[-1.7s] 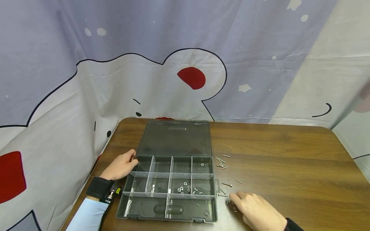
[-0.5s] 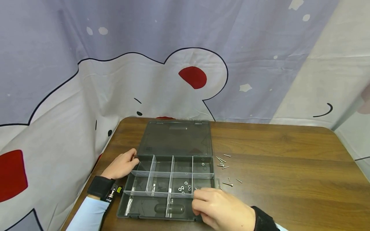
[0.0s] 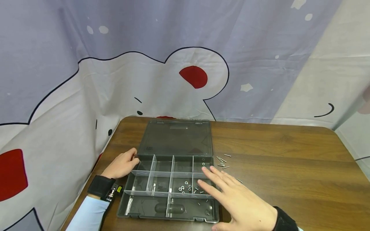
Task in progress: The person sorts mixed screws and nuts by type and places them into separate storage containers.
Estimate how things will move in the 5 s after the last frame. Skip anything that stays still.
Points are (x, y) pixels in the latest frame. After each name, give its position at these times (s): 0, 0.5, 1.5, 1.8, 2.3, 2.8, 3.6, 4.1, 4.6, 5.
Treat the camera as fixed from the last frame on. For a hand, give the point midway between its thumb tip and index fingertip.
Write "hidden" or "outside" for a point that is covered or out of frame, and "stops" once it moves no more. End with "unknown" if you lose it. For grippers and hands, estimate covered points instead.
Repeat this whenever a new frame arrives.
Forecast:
tiny silver screw: hidden (229, 201) (229, 201) (229, 204) (221, 204) (200, 204) hidden hidden hidden hidden
right hand: (203, 203) (227, 198) (234, 211) (233, 211) (226, 205) (206, 204) (192, 208) (207, 178) (216, 158) (224, 153)

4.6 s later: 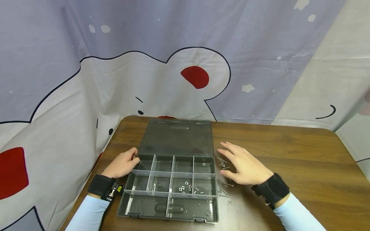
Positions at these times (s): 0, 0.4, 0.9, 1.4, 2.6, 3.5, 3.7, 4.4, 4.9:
long silver screw: (228, 155) (228, 155) (229, 156) (221, 152) (186, 173) stops
right hand: (217, 159) (225, 154) (230, 156) (221, 154) (181, 163) (214, 154) (219, 157) (227, 161) (231, 163)

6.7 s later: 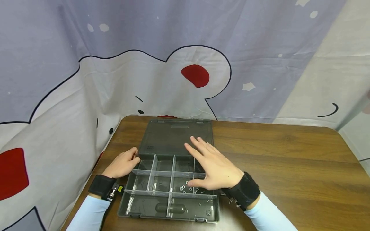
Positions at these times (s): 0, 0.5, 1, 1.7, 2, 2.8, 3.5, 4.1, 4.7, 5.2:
long silver screw: (227, 169) (227, 169) (227, 169) (228, 169) (230, 167) (199, 154) (185, 171) stops
right hand: (185, 162) (211, 161) (225, 164) (227, 169) (227, 167) (196, 155) (176, 156) (201, 155) (222, 172) (221, 159)

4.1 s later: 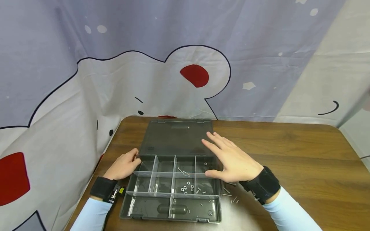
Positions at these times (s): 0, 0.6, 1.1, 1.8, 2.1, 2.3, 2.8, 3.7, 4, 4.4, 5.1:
long silver screw: (222, 159) (222, 159) (222, 159) (221, 157) (225, 160) (226, 158) (202, 154) (184, 170) stops
right hand: (202, 155) (223, 172) (221, 159) (224, 158) (226, 160) (224, 158) (203, 154) (177, 155) (183, 156) (203, 164) (225, 188)

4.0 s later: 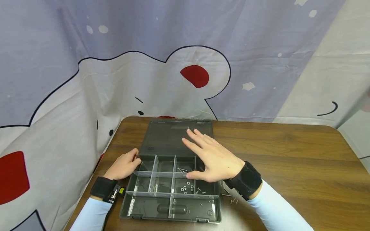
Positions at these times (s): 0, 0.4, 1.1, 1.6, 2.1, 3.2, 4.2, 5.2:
long silver screw: (226, 191) (226, 191) (226, 191) (227, 191) (228, 192) (199, 159) (188, 170) (188, 170)
right hand: (184, 155) (203, 164) (225, 188) (224, 192) (227, 191) (199, 158) (188, 158) (220, 181)

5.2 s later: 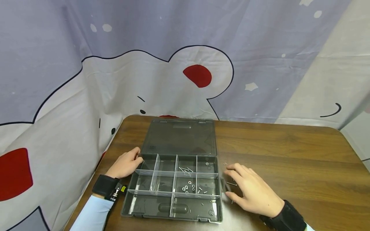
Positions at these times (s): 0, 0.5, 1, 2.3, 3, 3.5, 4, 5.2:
long silver screw: (232, 184) (230, 188) (229, 191) (191, 156) (185, 163) stops
right hand: (222, 181) (226, 191) (228, 189) (190, 155) (192, 158) (219, 182) (222, 207) (229, 189)

